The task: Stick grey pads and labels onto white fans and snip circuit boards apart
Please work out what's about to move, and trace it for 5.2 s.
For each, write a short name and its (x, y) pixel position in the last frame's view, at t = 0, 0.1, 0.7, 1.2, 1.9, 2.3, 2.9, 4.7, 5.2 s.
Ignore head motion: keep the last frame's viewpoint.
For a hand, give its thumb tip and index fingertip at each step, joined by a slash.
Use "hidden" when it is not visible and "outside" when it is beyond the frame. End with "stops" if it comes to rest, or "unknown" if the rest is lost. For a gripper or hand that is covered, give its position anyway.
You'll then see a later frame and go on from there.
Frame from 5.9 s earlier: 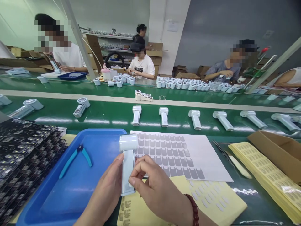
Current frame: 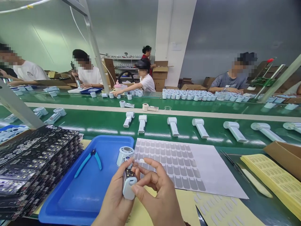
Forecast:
white handheld fan: (128, 172) (127, 173) (128, 174) (111, 185) (120, 184) (124, 180) (131, 171) (134, 123) (134, 123)
white handheld fan: (56, 116) (56, 116) (56, 116) (56, 116) (56, 116) (56, 116) (56, 116) (56, 116) (87, 113)
grey adhesive pad: (130, 191) (130, 192) (129, 198) hidden hidden hidden hidden hidden hidden
small clear label: hidden hidden hidden hidden (138, 206) (135, 199) (131, 189) hidden hidden
left hand: (132, 162)/(132, 163) (133, 162)/(132, 163) (131, 168)/(132, 166) (124, 184)/(123, 177) (133, 187)/(133, 175) (134, 175)/(133, 170) (129, 163)/(131, 159) unknown
right hand: (135, 188)/(143, 162) (134, 189)/(142, 162) (125, 196)/(148, 155) (136, 192)/(134, 199) (137, 199)/(139, 205) (136, 193)/(137, 198) (133, 189)/(132, 192) unknown

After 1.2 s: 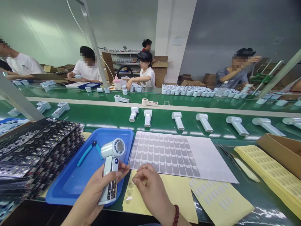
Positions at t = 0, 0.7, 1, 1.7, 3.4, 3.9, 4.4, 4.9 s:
white handheld fan: (112, 169) (121, 169) (124, 166) (131, 159) (134, 116) stops
white handheld fan: (61, 110) (61, 110) (61, 110) (61, 110) (61, 110) (86, 106) (97, 111) (126, 125)
small clear label: hidden (137, 189) (135, 181) (131, 174) hidden hidden hidden hidden
left hand: (124, 169)/(123, 164) (133, 172)/(132, 163) (133, 162)/(132, 158) (128, 152)/(131, 149) unknown
right hand: (136, 178)/(134, 183) (137, 183)/(138, 188) (135, 176)/(136, 181) (132, 174)/(132, 176) unknown

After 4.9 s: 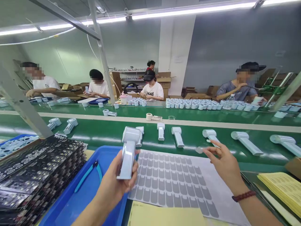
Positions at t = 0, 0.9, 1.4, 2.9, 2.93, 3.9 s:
white handheld fan: (128, 153) (122, 197) (122, 197) (122, 209) (123, 207) hidden
grey adhesive pad: (199, 150) outside (118, 225) hidden hidden hidden
small clear label: hidden hidden hidden outside outside (131, 216)
left hand: (128, 151)/(138, 150) (132, 185)/(130, 188) (130, 184)/(128, 188) (135, 211)/(137, 200) (136, 210)/(137, 199) unknown
right hand: (204, 148)/(206, 142) outside/(134, 190) outside/(133, 187) outside outside (135, 210)/(134, 216)

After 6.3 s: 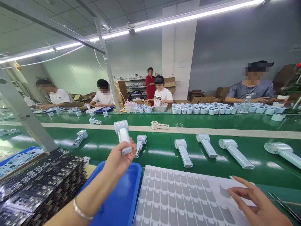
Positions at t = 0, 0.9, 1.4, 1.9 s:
white handheld fan: (124, 137) outside outside outside
left hand: (129, 143)/(130, 135) (132, 215)/(134, 213) (130, 213)/(131, 214) (132, 223)/(133, 221)

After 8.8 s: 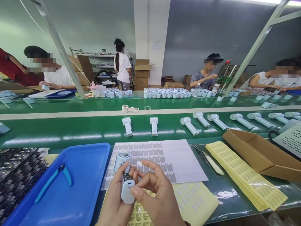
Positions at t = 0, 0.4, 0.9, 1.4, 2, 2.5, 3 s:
white handheld fan: (126, 178) (122, 179) (123, 178) (125, 182) (128, 192) (126, 189) (120, 181)
grey adhesive pad: (128, 196) (121, 197) (122, 196) hidden hidden hidden hidden
small clear label: hidden hidden hidden hidden (162, 190) (140, 200) (119, 200)
left hand: (130, 165)/(130, 167) (126, 165)/(126, 168) (126, 169)/(125, 170) (134, 176)/(132, 174) (140, 191)/(135, 183) (133, 179)/(133, 176) (116, 171)/(118, 168)
right hand: (131, 190)/(140, 164) (125, 191)/(134, 165) (119, 196)/(135, 158) (159, 176)/(158, 171) (165, 189)/(163, 193) (143, 195)/(146, 193) (121, 198)/(120, 202)

